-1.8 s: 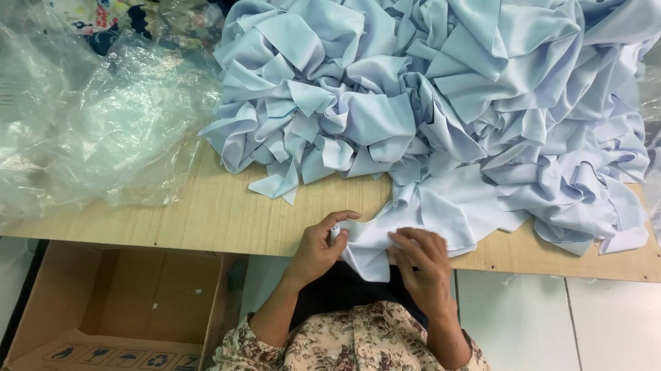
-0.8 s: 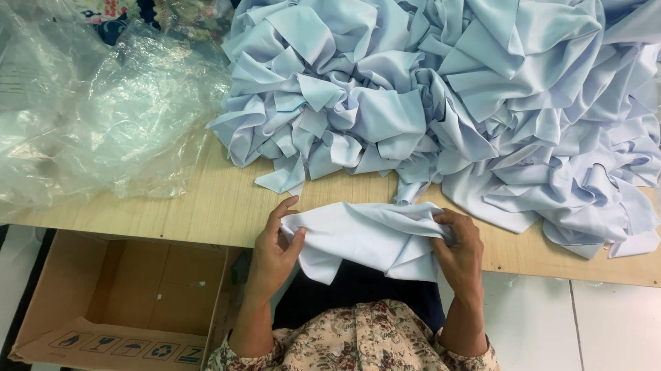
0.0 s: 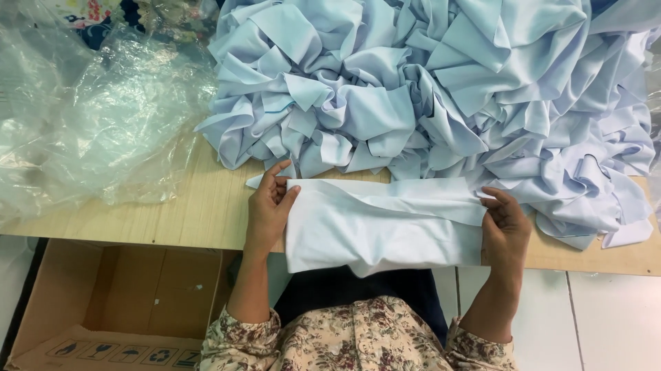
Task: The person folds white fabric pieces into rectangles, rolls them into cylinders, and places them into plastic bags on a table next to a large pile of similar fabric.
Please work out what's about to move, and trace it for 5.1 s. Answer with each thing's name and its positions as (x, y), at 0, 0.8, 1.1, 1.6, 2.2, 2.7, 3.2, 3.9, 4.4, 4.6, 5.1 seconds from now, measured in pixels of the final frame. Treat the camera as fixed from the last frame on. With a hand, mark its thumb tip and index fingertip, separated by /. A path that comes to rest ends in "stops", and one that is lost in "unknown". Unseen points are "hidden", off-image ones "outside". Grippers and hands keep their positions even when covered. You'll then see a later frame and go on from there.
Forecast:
white fabric piece with blue trim: (384, 224) (375, 223) (376, 222) (417, 196) (388, 239) (388, 243) (376, 240) (395, 226) (393, 218) (390, 219) (384, 225)
left hand: (293, 188)/(285, 163) (282, 198)/(277, 174) (280, 202)/(278, 179) (294, 173)/(291, 149) (279, 266)/(293, 263) (298, 236)/(306, 215) (310, 219)/(303, 214) (311, 198)/(311, 191) (310, 198)/(309, 188) (367, 241)/(368, 222) (399, 301)/(409, 298)
right hand: (488, 217)/(489, 193) (467, 198)/(475, 178) (459, 210)/(471, 178) (533, 189)/(572, 158) (500, 285)/(490, 271) (487, 252)/(478, 237) (455, 221)/(459, 211) (489, 212)/(500, 210) (483, 215)/(488, 195) (468, 213)/(471, 195) (469, 224)/(469, 194)

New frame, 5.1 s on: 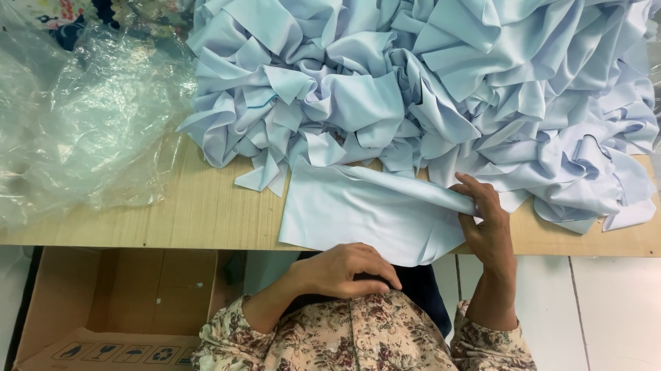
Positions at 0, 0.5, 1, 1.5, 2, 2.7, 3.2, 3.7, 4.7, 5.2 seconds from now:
white fabric piece with blue trim: (374, 213) (368, 217) (374, 212) (376, 221) (379, 222) (381, 223) (374, 227) (380, 227) (382, 217) (383, 216)
left hand: (389, 290)/(399, 287) (303, 175)/(306, 149) (298, 176)/(302, 162) (288, 203)/(297, 208) (295, 193)/(304, 189) (288, 205)/(303, 206) (278, 195)/(290, 194) (323, 215)/(335, 209) (333, 254)/(334, 224) (290, 232)/(292, 220)
right hand: (461, 209)/(459, 178) (449, 240)/(443, 209) (466, 197)/(458, 171) (458, 233)/(444, 224) (440, 255)/(417, 251) (447, 263)/(454, 262) (454, 265)/(448, 258) (454, 256)/(448, 250) (466, 242)/(467, 238) (477, 241)/(477, 237)

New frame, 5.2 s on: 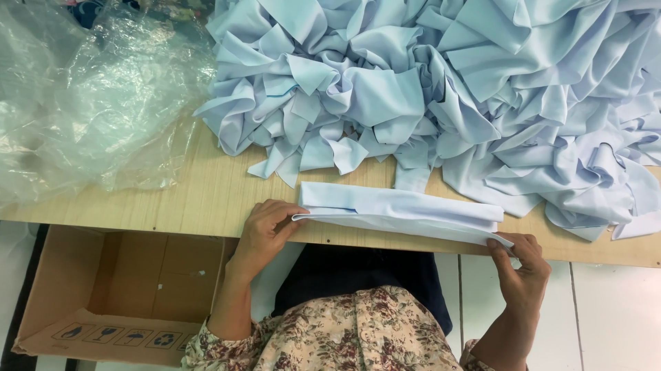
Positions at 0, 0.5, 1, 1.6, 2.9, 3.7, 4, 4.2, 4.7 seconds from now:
white fabric piece with blue trim: (399, 213) (396, 212) (394, 212) (388, 210) (386, 208) (378, 207) (379, 207) stops
left hand: (305, 224)/(308, 212) (300, 209)/(303, 193) (294, 213)/(299, 194) (446, 232)/(458, 224) (454, 222)/(463, 205) (440, 206)/(450, 193) (439, 207)/(450, 193) (434, 215)/(447, 196) (457, 200)/(452, 196)
right hand: (491, 243)/(491, 239) (486, 225)/(491, 224) (485, 218)/(493, 217) (479, 215)/(491, 214) (473, 215)/(489, 199) (459, 222)/(474, 209) (439, 228)/(464, 209) (439, 226)/(473, 203) (458, 228)/(465, 209)

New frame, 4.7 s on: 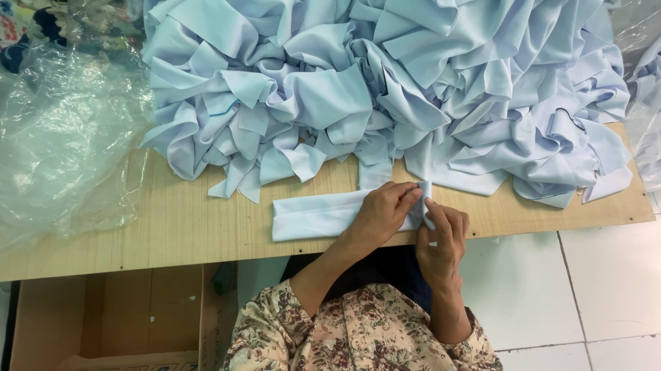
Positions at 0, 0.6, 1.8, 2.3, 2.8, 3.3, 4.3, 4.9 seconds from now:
white fabric piece with blue trim: (349, 213) (343, 214) (353, 217) (352, 218) (354, 219) (381, 214) (380, 214) (365, 210)
left hand: (420, 191)/(417, 187) (399, 192)/(406, 172) (390, 212)/(397, 189) (394, 215)/(402, 192) (393, 211)/(397, 189) (385, 219)/(390, 195) (375, 220)/(379, 195) (374, 238)/(375, 215)
right hand: (428, 218)/(428, 200) (416, 232)/(414, 208) (420, 219)/(427, 190) (399, 233)/(395, 200) (404, 226)/(422, 199) (412, 216)/(424, 191) (403, 220)/(412, 194) (388, 220)/(389, 195)

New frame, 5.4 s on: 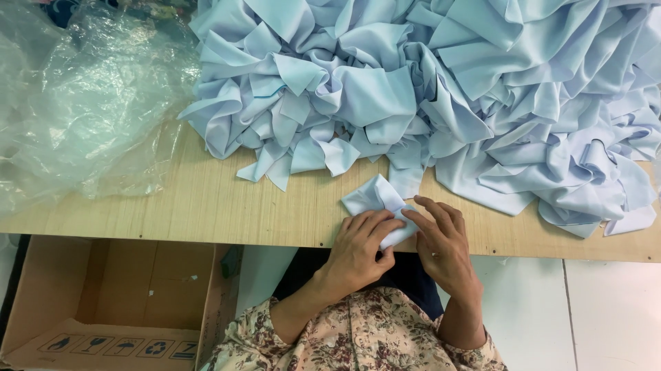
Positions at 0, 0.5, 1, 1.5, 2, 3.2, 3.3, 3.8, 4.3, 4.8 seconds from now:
white fabric piece with blue trim: (380, 206) (378, 218) (380, 219) (380, 218) (379, 213) (360, 214) stops
clear plastic bag: hidden hidden hidden hidden hidden hidden hidden hidden (113, 131) (76, 216)
left hand: (393, 246)/(403, 221) (369, 249)/(371, 219) (375, 244)/(372, 203) (377, 228)/(368, 186) (375, 208)/(365, 178) (325, 225)/(328, 205) (285, 211)/(290, 193) (147, 141)/(138, 120) (103, 142)/(106, 129) (47, 227)/(54, 185)
right hand: (421, 231)/(403, 212) (396, 240)/(387, 223) (395, 237)/(386, 222) (396, 227)/(390, 210) (395, 212)/(390, 198) (355, 228)/(349, 203) (334, 221)/(321, 199) (167, 129)/(161, 114) (142, 114)/(147, 109) (146, 227)/(115, 219)

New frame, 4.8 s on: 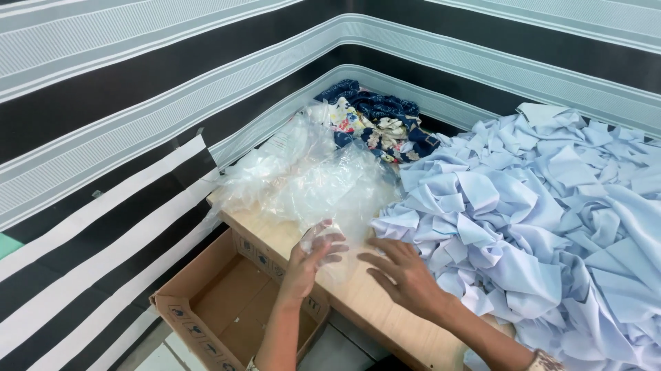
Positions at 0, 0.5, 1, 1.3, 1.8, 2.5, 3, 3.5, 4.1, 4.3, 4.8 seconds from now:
white fabric piece with blue trim: (486, 364) (486, 364) (486, 364) outside outside (456, 344) (453, 326) (412, 289) (396, 279) (388, 270) (375, 260)
clear plastic bag: (336, 242) (387, 342) (401, 306) (400, 298) (404, 297) (403, 293) (403, 297) (399, 291) (396, 291) stops
left hand: (329, 240)/(332, 221) (353, 323)/(372, 312) (365, 255)/(359, 229) (429, 340)/(432, 316) (436, 337)/(437, 330) (448, 337)/(446, 331) (449, 347)/(449, 327) (447, 348)/(451, 326) (408, 306)/(403, 273) (406, 306)/(406, 276) (409, 306)/(398, 268)
right hand: (370, 270)/(360, 256) (446, 333)/(438, 300) (506, 344)/(506, 328) outside/(510, 361) outside (459, 347)/(466, 338) (488, 345)/(494, 328) (480, 320)/(466, 295) (464, 306)/(446, 283) (450, 291)/(433, 271) (423, 283)/(417, 263)

